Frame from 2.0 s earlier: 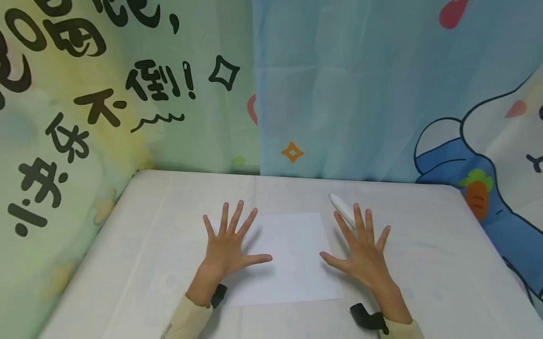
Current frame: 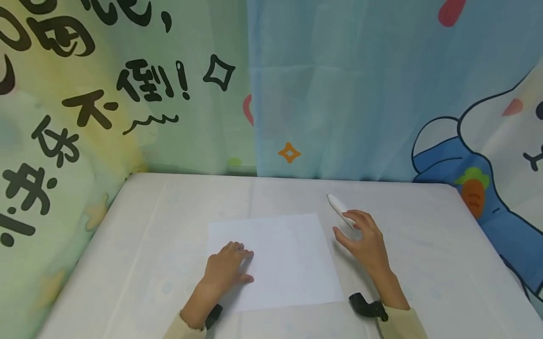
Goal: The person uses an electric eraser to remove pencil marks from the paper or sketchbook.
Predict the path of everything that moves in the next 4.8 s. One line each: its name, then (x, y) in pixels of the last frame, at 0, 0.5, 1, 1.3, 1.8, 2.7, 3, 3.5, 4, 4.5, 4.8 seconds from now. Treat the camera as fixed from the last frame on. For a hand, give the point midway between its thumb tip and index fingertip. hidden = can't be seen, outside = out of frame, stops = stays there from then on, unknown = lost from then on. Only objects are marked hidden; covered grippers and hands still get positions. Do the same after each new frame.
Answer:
right hand: (352, 219) (354, 215) (355, 209) (355, 206) (355, 205) (357, 209) (357, 210) (358, 208) (359, 203) (356, 201) (355, 199)

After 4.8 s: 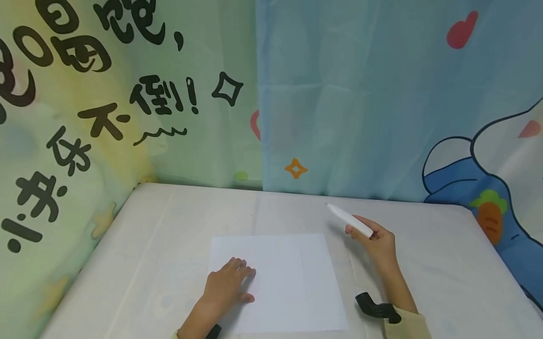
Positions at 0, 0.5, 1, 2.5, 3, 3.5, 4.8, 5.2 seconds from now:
white electric eraser: (351, 221) (350, 220) (346, 223) (339, 228) (331, 234) stops
right hand: (362, 218) (360, 216) (356, 217) (351, 225) (342, 229) (339, 229) stops

